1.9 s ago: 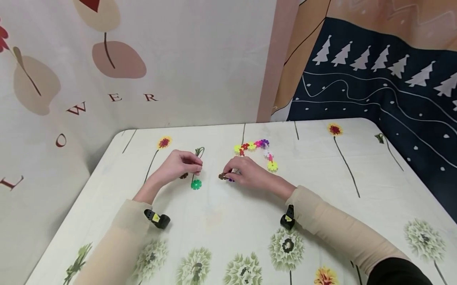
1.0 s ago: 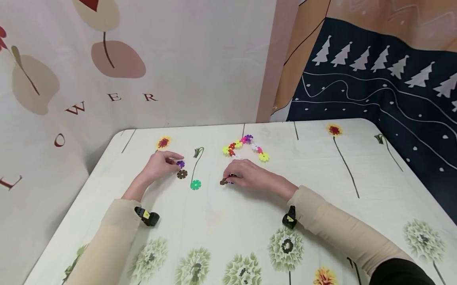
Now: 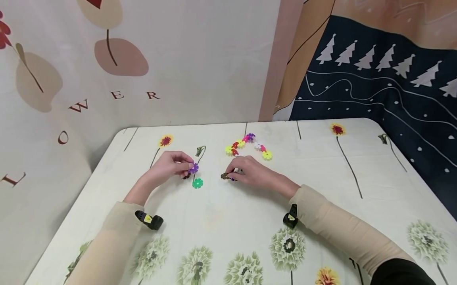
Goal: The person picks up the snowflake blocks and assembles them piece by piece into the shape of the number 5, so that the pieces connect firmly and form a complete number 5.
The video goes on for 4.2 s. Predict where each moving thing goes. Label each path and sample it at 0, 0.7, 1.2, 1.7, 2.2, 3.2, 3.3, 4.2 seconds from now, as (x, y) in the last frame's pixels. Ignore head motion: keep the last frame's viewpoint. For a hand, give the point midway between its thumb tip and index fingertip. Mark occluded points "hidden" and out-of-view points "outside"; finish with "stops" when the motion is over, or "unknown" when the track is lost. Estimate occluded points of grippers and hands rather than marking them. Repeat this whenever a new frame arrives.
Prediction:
purple snowflake block: (193, 168) (214, 174) (215, 177) (217, 177) (219, 178) (222, 173) stops
left hand: (186, 166) (207, 172) (209, 174) (212, 173) (214, 173) (213, 170) (213, 169) (182, 163)

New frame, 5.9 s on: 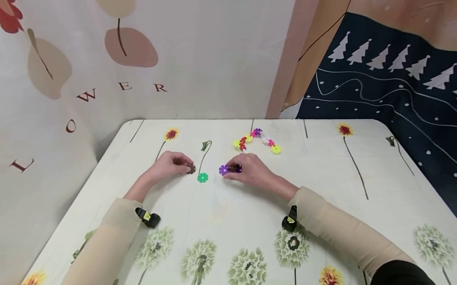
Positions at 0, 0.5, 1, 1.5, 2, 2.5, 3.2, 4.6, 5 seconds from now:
brown snowflake block: (191, 169) (191, 167) (195, 166) (202, 167) (210, 168) (213, 167) (218, 168) (221, 170) (224, 171)
left hand: (183, 167) (183, 165) (188, 165) (195, 165) (203, 165) (206, 165) (210, 166) (214, 168) (214, 170)

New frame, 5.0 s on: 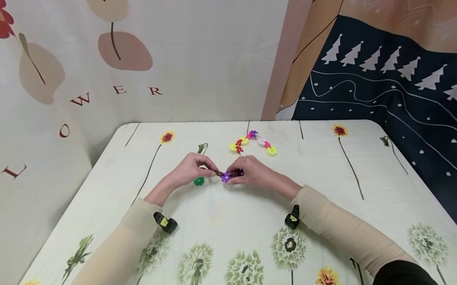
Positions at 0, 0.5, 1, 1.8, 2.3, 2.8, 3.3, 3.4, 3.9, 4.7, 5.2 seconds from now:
green snowflake block: (199, 181) (199, 181) (199, 181) (199, 180) (200, 180) (199, 181) (202, 179) (204, 179) (212, 172) (216, 171) (217, 171)
left hand: (210, 172) (210, 171) (210, 172) (193, 178) (193, 181) (193, 181) (197, 177) (199, 175) (205, 169) (208, 167) (211, 168)

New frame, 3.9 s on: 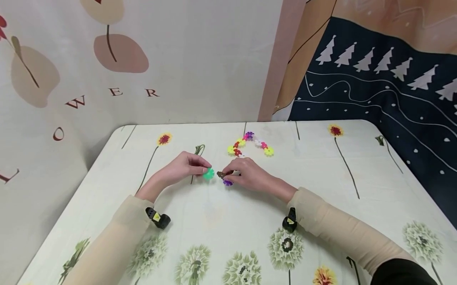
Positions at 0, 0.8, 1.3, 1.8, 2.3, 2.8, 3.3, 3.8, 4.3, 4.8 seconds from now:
purple snowflake block: (228, 183) (228, 182) (230, 182) (231, 181) (231, 183) (232, 185) (236, 188) (246, 192) hidden hidden
brown snowflake block: (221, 174) (221, 174) (222, 174) (223, 174) (223, 176) (224, 179) (228, 183) (238, 188) (248, 190) (251, 192)
green snowflake block: (208, 173) (213, 172) (214, 172) (215, 172) (216, 175) (217, 179) (221, 183) (231, 189) (241, 193) (244, 195)
left hand: (202, 170) (205, 169) (207, 169) (208, 171) (208, 172) (210, 175) (207, 163) (223, 148) (234, 141) (232, 144)
right hand: (216, 178) (217, 178) (219, 177) (220, 177) (220, 178) (221, 181) (224, 185) (234, 190) (243, 192) (247, 192)

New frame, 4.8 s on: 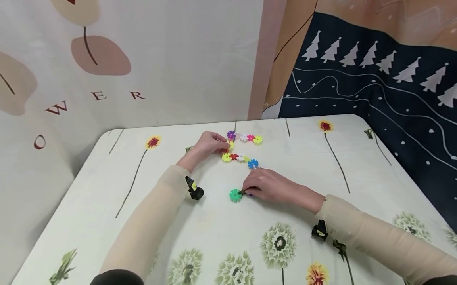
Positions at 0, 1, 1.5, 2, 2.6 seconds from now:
multicolored snowflake block chain: (238, 158) (223, 158) (224, 158) (227, 157) (228, 158)
brown snowflake block: (242, 192) (226, 190) stops
green snowflake block: (236, 196) (219, 193) stops
left hand: (222, 144) (205, 145) (207, 135) stops
right hand: (238, 193) (223, 189) (234, 185) stops

